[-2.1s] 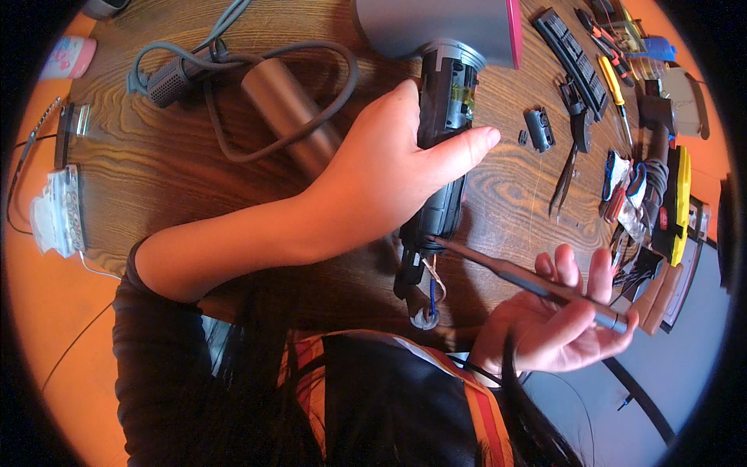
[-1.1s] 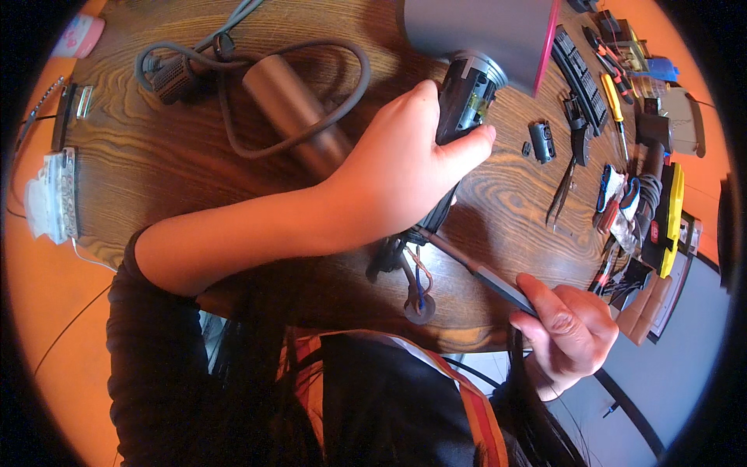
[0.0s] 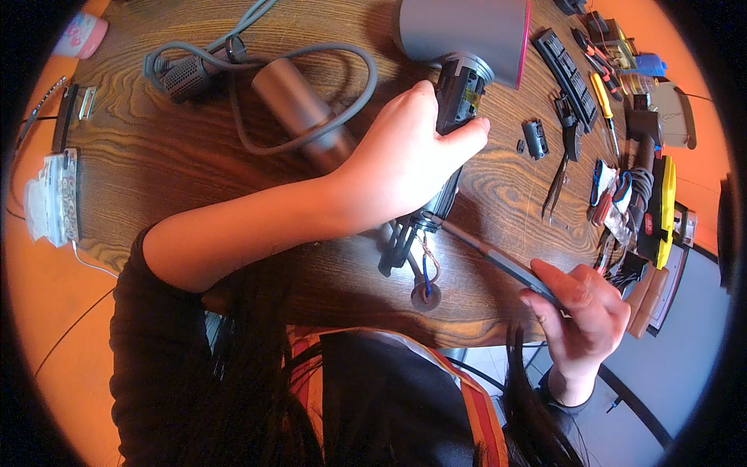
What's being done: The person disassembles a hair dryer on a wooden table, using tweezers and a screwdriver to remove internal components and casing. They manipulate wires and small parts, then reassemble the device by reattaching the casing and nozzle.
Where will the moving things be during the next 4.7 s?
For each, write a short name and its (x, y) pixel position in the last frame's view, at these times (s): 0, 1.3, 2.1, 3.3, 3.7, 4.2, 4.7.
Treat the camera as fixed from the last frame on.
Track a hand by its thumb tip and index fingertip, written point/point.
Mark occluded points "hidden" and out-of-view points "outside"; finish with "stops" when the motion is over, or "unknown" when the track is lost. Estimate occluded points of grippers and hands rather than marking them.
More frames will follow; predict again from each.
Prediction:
left hand: (480, 132)/(448, 137) (485, 129)/(454, 133) (478, 132)/(456, 123) (479, 129)/(457, 124) (479, 128)/(457, 123) (486, 129)/(454, 134) (484, 129)/(454, 134)
right hand: (512, 302)/(542, 260) (520, 292)/(537, 261) (526, 283)/(539, 255) (521, 287)/(538, 259) (518, 289)/(536, 258) (522, 283)/(534, 255) (522, 267)/(524, 242)

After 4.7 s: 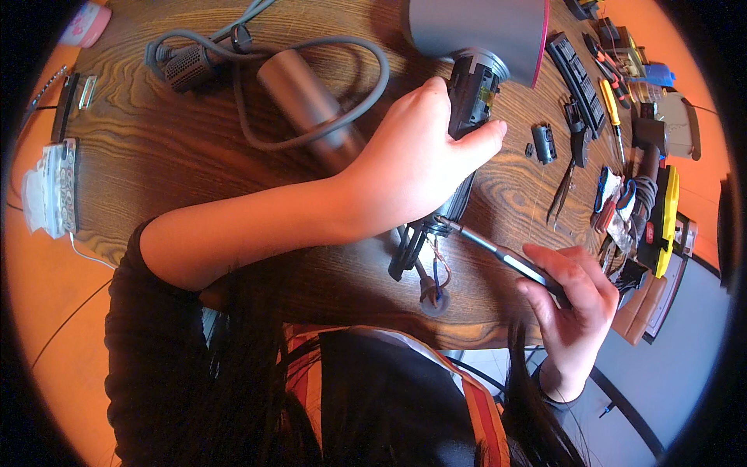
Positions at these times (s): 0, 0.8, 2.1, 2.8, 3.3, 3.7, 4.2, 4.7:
gray and pink hair dryer: (470, 103) (470, 104) (454, 102) (455, 102) (457, 96) (458, 91) (457, 94) (466, 82)
gray precision screwdriver: (519, 265) (493, 268) (384, 264) (545, 160) (590, 126) (622, 178) (625, 175) (633, 204)
left hand: (496, 132)/(465, 135) (489, 132)/(468, 125) (475, 137)/(452, 129) (473, 138)/(451, 132) unknown
right hand: (527, 274)/(531, 249) (494, 294)/(504, 260) (443, 251)/(443, 234) (569, 166)/(577, 162) (587, 133)/(586, 135) (625, 200)/(623, 181) (634, 197)/(621, 171) (638, 213)/(628, 199)

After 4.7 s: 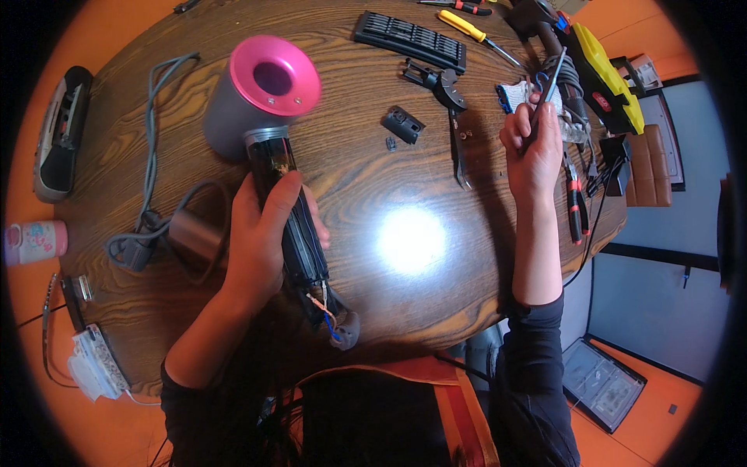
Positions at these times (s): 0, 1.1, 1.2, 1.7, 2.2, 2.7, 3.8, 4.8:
gray and pink hair dryer: (272, 158) (160, 235) (167, 239) (192, 217) (194, 212) (190, 225) (191, 227) (203, 233)
gray precision screwdriver: (546, 96) (420, 157) (401, 175) (359, 237) (365, 207) (373, 184) (380, 184) (380, 184)
black curved tweezers: (456, 149) (456, 149) (456, 149) (456, 149) (456, 149) (456, 149) (453, 135) (353, 346)
left hand: (290, 169)/(298, 172) (115, 239)/(186, 224) (122, 245)/(193, 223) (217, 255)/(215, 178) (240, 255)/(213, 185) (244, 266)/(209, 196) (238, 262)/(209, 192) (261, 251)/(221, 214)
right hand: (550, 102)/(530, 99) (427, 163)/(403, 152) (411, 180)/(390, 169) (380, 252)/(353, 223) (388, 221)/(383, 206) (386, 193)/(394, 185) (459, 158)/(470, 164) (333, 325)/(370, 331)

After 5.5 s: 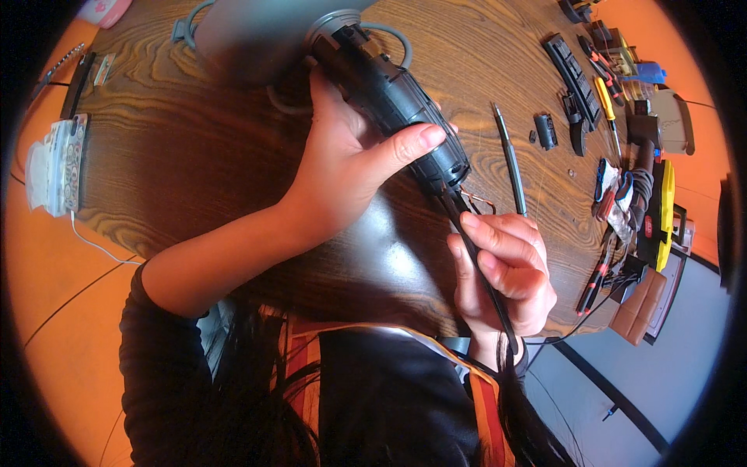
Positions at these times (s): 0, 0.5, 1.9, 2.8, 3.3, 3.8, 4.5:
gray and pink hair dryer: (362, 70) (364, 70) (379, 65) (386, 67) (387, 62) (392, 56) (390, 104)
black curved tweezers: (482, 266) (489, 264) (504, 243) (481, 124) (436, 171) (475, 132) (549, 241)
left hand: (433, 134)/(387, 67) (424, 128)/(393, 67) (411, 127)/(394, 55) (440, 154)/(375, 50) (437, 154)/(371, 48) (442, 154)/(382, 45) (436, 194)/(430, 90)
right hand: (441, 242)/(492, 265) (443, 241)/(493, 262) (469, 228)/(522, 246) (443, 119)/(515, 130) (401, 152)/(421, 166) (457, 115)/(499, 132) (507, 250)/(570, 253)

